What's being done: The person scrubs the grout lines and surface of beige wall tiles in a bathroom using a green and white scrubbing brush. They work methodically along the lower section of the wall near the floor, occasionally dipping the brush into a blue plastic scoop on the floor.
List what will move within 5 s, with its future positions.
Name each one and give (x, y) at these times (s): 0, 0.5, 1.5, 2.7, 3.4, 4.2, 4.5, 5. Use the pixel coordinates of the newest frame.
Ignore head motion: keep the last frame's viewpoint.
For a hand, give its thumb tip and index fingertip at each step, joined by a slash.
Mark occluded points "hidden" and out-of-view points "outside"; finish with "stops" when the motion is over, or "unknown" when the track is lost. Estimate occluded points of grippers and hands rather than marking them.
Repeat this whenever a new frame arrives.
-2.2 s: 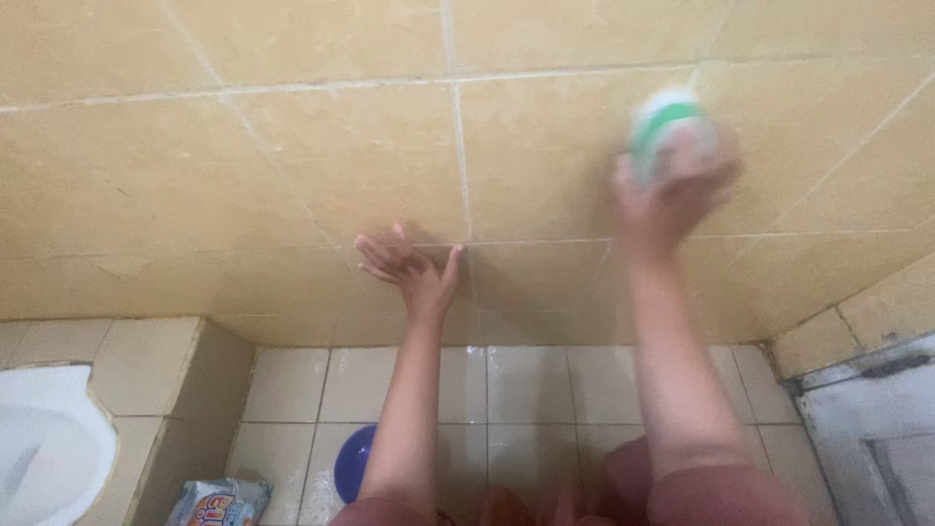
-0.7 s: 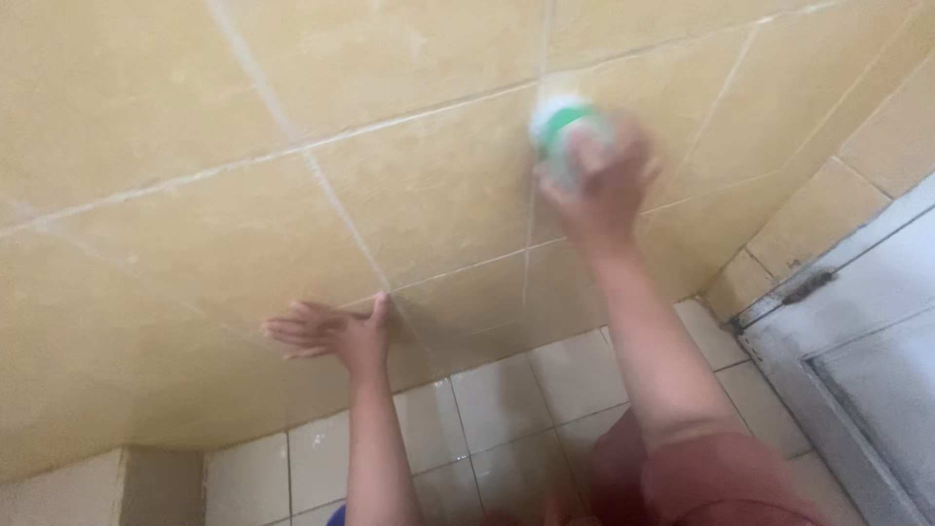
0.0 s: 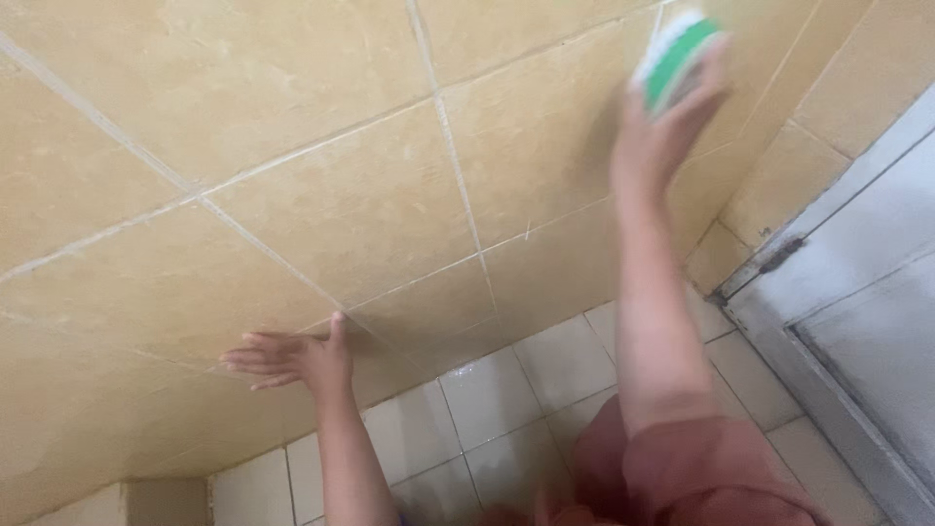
green and white scrubbing brush: (678, 63) (601, 132) (391, 285) (361, 264) (272, 258) (212, 344) (277, 411) (247, 423)
left hand: (341, 313)/(244, 340) (341, 311)/(240, 338) (329, 325)/(219, 360) (251, 356)/(162, 406) (155, 404)/(122, 459) (107, 434)/(102, 481) (81, 457)/(67, 507) (81, 455)/(75, 499)
right hand: (626, 96)/(703, 56) (560, 157)/(617, 131) (425, 289)/(398, 286) (377, 297)/(361, 283) (312, 304)/(268, 306) (267, 360)/(213, 368) (305, 413)/(255, 434) (281, 427)/(235, 451)

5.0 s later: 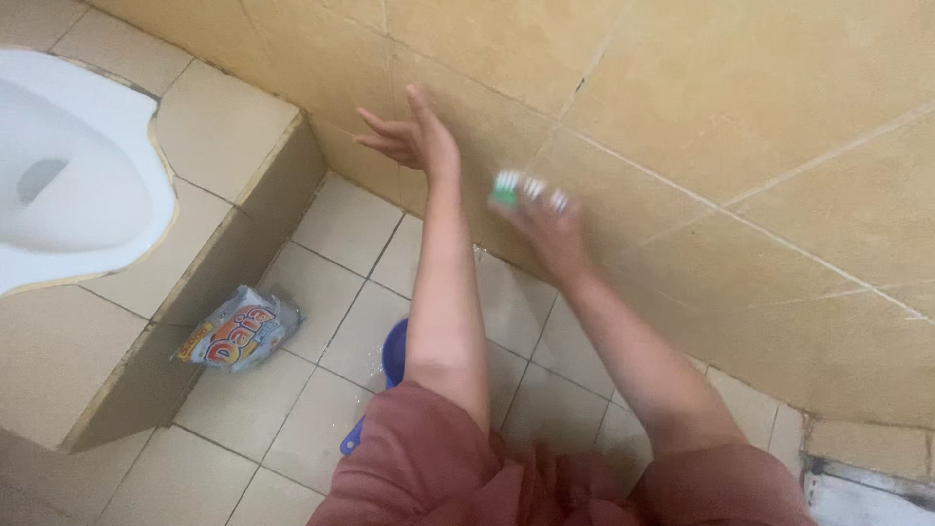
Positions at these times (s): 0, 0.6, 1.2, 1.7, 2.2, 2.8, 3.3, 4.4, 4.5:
green and white scrubbing brush: (523, 193) outside outside (884, 245) (789, 236) (789, 253) outside (725, 295) (722, 284)
left hand: (412, 86)/(356, 113) (418, 65)/(357, 89) (548, 81)/(432, 44) (711, 208)/(699, 126) (703, 242)/(746, 187) (706, 247)/(755, 184) (702, 253)/(754, 189) (713, 204)/(692, 135) (723, 225)/(714, 159)
right hand: (539, 222)/(497, 204) outside (914, 126)/outside (833, 262)/(876, 249) (757, 259)/(805, 251) (772, 266)/(816, 270) outside (682, 295)/(725, 300) (683, 293)/(728, 298)

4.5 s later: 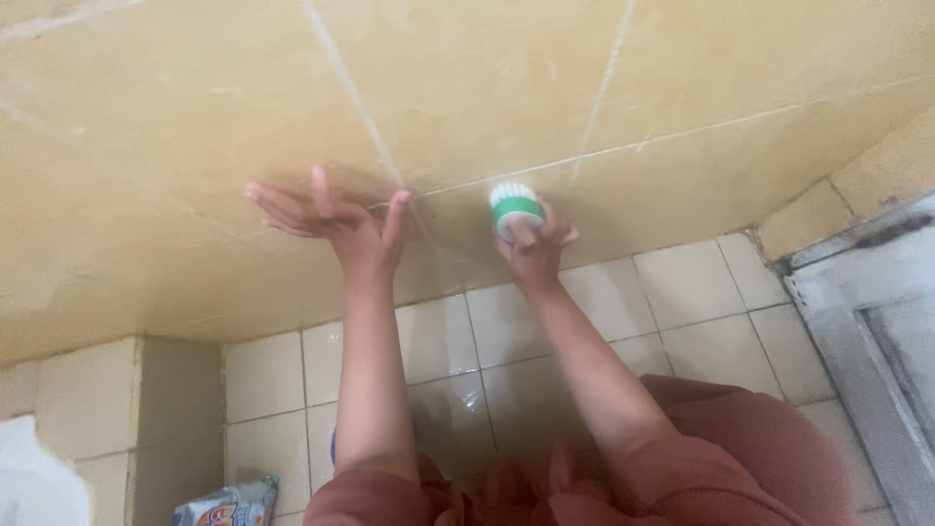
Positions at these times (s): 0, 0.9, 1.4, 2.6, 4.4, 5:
green and white scrubbing brush: (516, 210) (586, 136) (829, 107) outside outside outside
left hand: (408, 200)/(317, 177) (508, 217)/(475, 174) (521, 220)/(483, 166) (447, 234)/(391, 179) (307, 275)/(229, 272) (297, 297)/(239, 317)
right hand: (504, 236)/(518, 222) (569, 163)/(615, 131) (797, 106)/(891, 99) outside outside outside

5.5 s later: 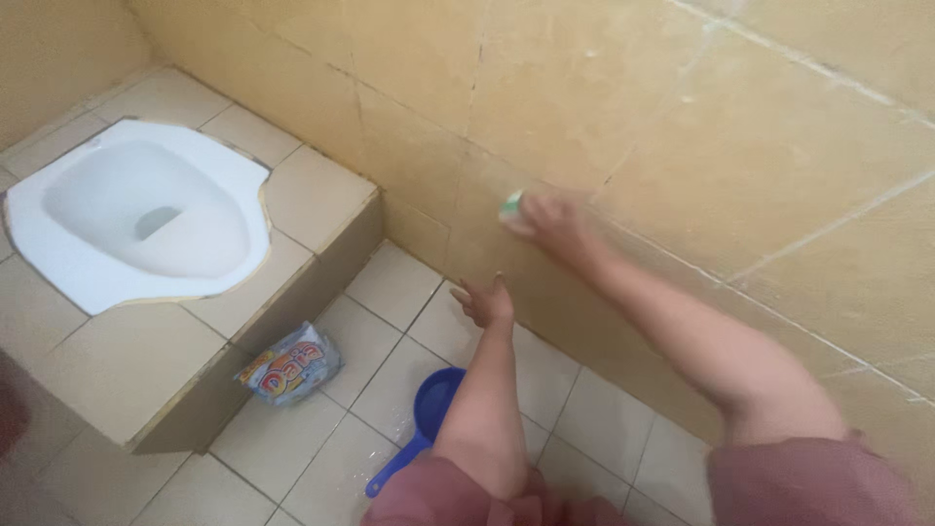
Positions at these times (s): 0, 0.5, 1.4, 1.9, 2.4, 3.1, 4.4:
green and white scrubbing brush: (519, 209) (489, 62) (602, 156) (798, 239) (715, 341) (868, 342) outside
left hand: (500, 275)/(456, 278) (490, 273)/(453, 279) (490, 273)/(463, 282) (503, 257)/(474, 266) (564, 228)/(514, 217) (701, 324)/(725, 280) (658, 318)/(677, 264)
right hand: (536, 210)/(494, 200) (511, 125)/(465, 110) (611, 204)/(587, 179) (770, 268)/(780, 243) (730, 356)/(693, 342) (863, 355)/(887, 354) outside

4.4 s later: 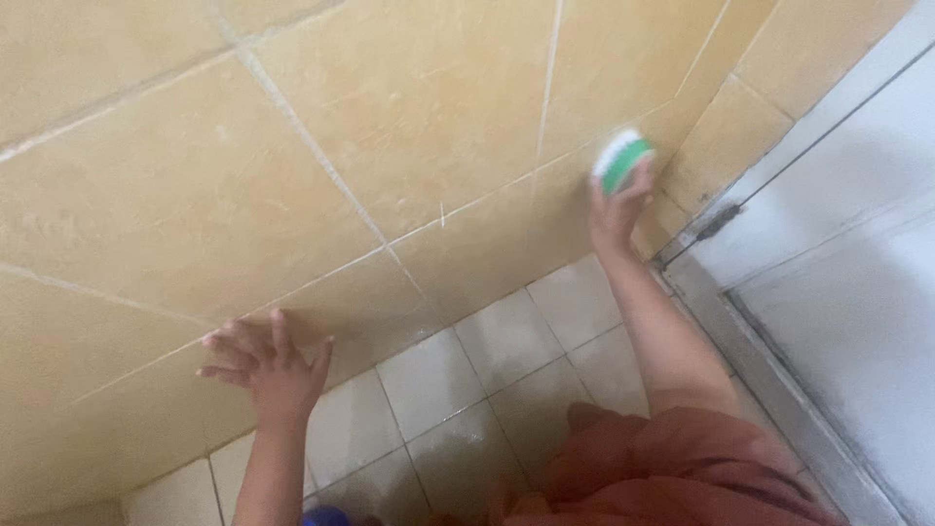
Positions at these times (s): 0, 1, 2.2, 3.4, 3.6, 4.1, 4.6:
green and white scrubbing brush: (622, 162) (664, 107) (468, 139) outside outside (100, 409) outside
left hand: (330, 346)/(274, 313) (342, 347)/(275, 334) (349, 332)/(301, 296) (341, 349)/(328, 297) (324, 341)/(290, 309) (182, 440)/(121, 486) (168, 453)/(166, 493)
right hand: (584, 177)/(634, 159) (631, 127)/(697, 107) (459, 163)/(484, 128) (53, 199)/outside (39, 189)/outside (139, 396)/(75, 439) outside

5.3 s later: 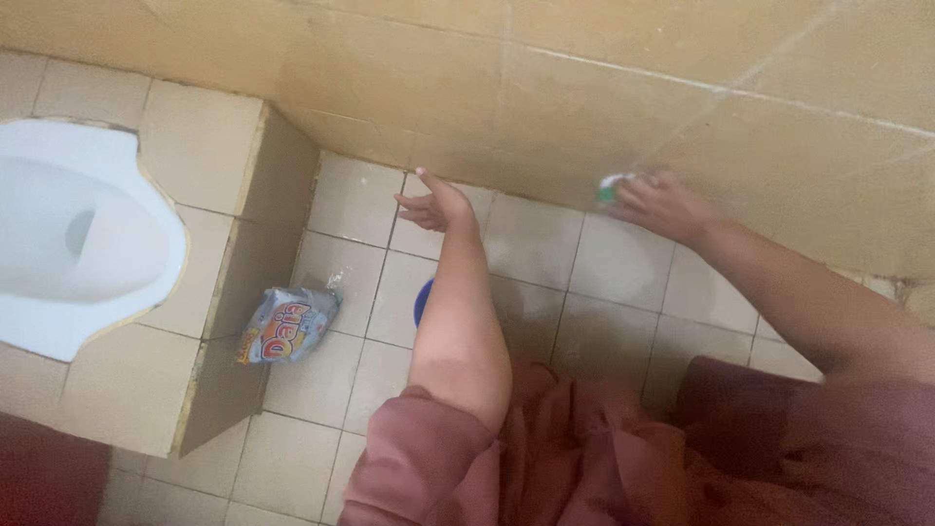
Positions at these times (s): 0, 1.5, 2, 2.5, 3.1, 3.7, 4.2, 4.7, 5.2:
green and white scrubbing brush: (617, 190) (423, 161) (448, 79) (732, 41) (779, 196) (642, 181) (876, 166) outside outside
left hand: (420, 169)/(394, 198) (380, 193)/(377, 222) (379, 171)/(369, 199) (410, 153)/(395, 179) (426, 134)/(397, 155) (603, 149)/(576, 95) (620, 202)/(650, 159) (598, 192)/(633, 145) (591, 194)/(626, 140)
right hand: (645, 202)/(602, 200) (441, 177)/(411, 167) (484, 114)/(434, 107) (678, 81)/(709, 70) (745, 185)/(793, 205) (633, 182)/(647, 179) (817, 166)/(890, 188) outside outside

